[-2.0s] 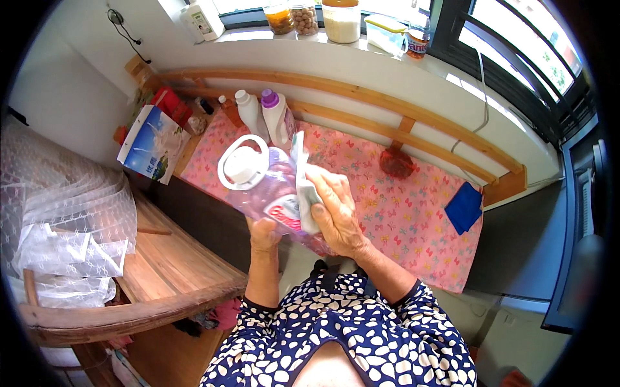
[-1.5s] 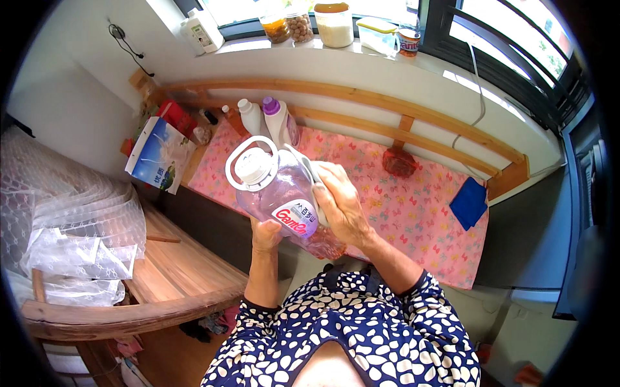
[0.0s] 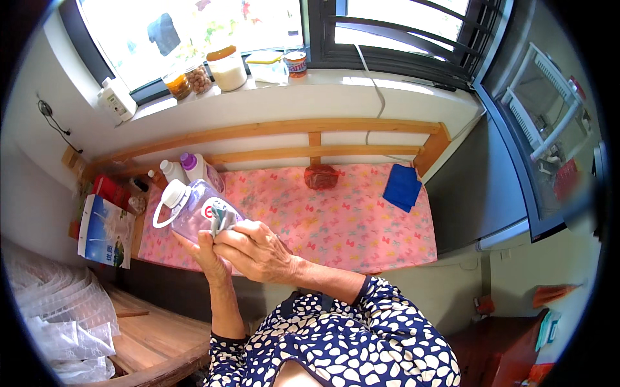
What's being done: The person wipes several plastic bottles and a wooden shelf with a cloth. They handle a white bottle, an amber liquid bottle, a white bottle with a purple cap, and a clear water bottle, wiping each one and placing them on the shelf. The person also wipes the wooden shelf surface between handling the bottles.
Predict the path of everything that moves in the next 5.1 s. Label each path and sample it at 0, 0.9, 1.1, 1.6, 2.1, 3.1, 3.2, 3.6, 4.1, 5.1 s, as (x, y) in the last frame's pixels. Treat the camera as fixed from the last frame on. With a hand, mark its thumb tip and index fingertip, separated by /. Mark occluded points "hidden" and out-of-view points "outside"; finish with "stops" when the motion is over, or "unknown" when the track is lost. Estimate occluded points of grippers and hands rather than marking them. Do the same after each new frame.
large clear water bottle with white cap and handle: (205, 217) (235, 229) (232, 222) (245, 209) (287, 206) (281, 184) (275, 172) (258, 177) (274, 191) (290, 202)
pale grey-green cloth: (222, 222) (271, 238) (271, 229) (276, 206) (278, 144) (267, 114) (271, 108) (266, 131) (254, 137) (284, 130)
left hand: (202, 230)/(180, 211) (190, 227)/(215, 195) (185, 222)/(192, 194) (263, 224)/(214, 195) (303, 229)/(262, 190) (301, 200)/(263, 169) (295, 188)/(257, 164) (280, 190)/(235, 163) (288, 212)/(239, 175) (304, 218)/(265, 181)
right hand: (233, 256)/(221, 245) (279, 256)/(248, 228) (275, 250)/(248, 216) (266, 226)/(268, 189) (281, 125)/(265, 139) (276, 112)/(270, 118) (277, 112)/(274, 111) (267, 135)/(262, 128) (264, 137)/(253, 137) (298, 146)/(285, 120)

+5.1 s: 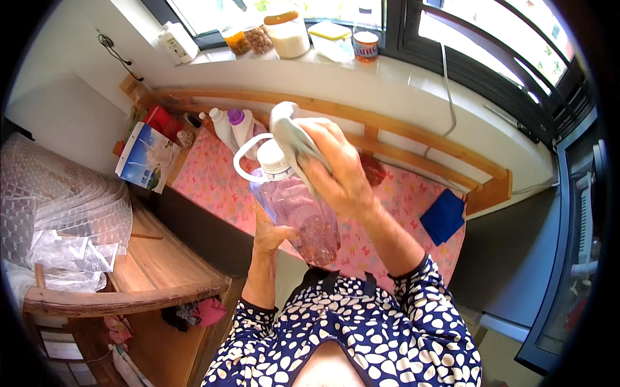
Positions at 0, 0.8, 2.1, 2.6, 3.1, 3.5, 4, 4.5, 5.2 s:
large clear water bottle with white cap and handle: (295, 205) (266, 177) (270, 220) (252, 207) (256, 209) (273, 191) (266, 140) (272, 136) (271, 131)
pale grey-green cloth: (294, 138) (339, 225) (324, 255) (312, 215) (289, 199) (334, 232) (326, 229) (326, 223) (310, 205)
left hand: (299, 230)/(282, 173) (265, 192)/(234, 144) (282, 235)/(250, 200) (262, 211)/(233, 200) (266, 214)/(237, 202) (284, 196)/(260, 185) (281, 145)/(257, 137) (283, 140)/(262, 135) (285, 136)/(258, 135)
right hand: (305, 161)/(299, 126) (340, 198)/(322, 202) (325, 214)/(304, 223) (307, 207)/(304, 213) (294, 222)/(291, 208) (332, 230)/(337, 236) (324, 230)/(330, 234) (323, 224)/(329, 227) (308, 207)/(312, 200)

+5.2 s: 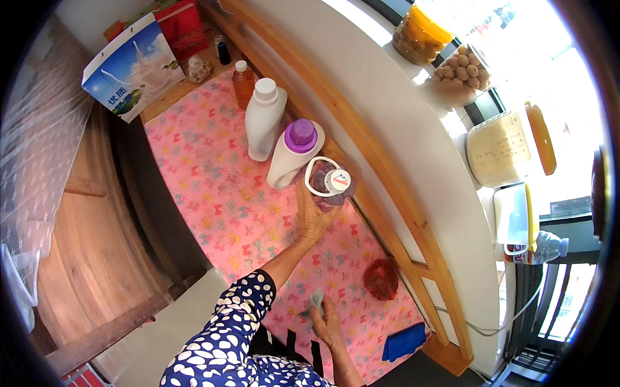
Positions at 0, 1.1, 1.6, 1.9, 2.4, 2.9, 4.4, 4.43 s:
pale grey-green cloth: (315, 304) (416, 211) (414, 222) (430, 246) (455, 307) (428, 227) (397, 251) (397, 254)
left hand: (343, 205)/(308, 172) (381, 233)/(389, 203) (384, 208)/(409, 183) (377, 207)/(405, 180) (375, 207)/(405, 177) (381, 212)/(411, 186) (308, 317)/(312, 308) (308, 319)/(312, 309)
right hand: (313, 308)/(319, 296) (419, 238)/(428, 221) (415, 241)/(429, 226) (427, 263)/(441, 247) (448, 317)/(463, 305) (411, 243)/(422, 225) (395, 262)/(407, 251) (394, 266)/(406, 256)

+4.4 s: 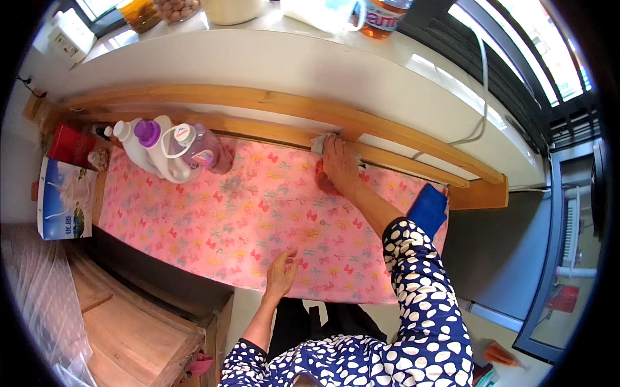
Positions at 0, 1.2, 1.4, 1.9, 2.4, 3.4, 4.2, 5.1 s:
pale grey-green cloth: (323, 144) (446, 175) (453, 179) (497, 177) (473, 158) (356, 118) (329, 104) (299, 102)
left hand: (298, 261)/(295, 251) (353, 269)/(352, 259) (354, 269)/(353, 259) (362, 266)/(360, 257) (356, 271)/(352, 263) (305, 266)/(304, 257) (290, 262)/(290, 253) (283, 265)/(282, 256)
right hand: (332, 156)/(331, 139) (448, 185)/(454, 175) (452, 186)/(458, 179) (498, 178)/(507, 172) (471, 172)/(477, 160) (362, 141)/(363, 119) (342, 113)/(347, 96) (307, 116)/(304, 95)

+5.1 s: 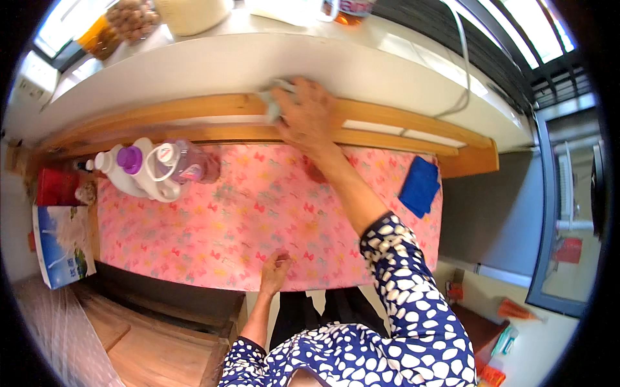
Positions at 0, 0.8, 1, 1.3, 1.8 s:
pale grey-green cloth: (275, 100) (337, 196) (310, 259) (365, 174) (276, 171)
left hand: (289, 261)/(286, 252) (317, 272)/(297, 244) (319, 273)/(296, 246) (304, 274)/(264, 258) (308, 274)/(262, 260)
right hand: (286, 113)/(279, 92) (340, 211)/(338, 196) (320, 256)/(311, 251) (362, 192)/(361, 179) (288, 188)/(277, 180)

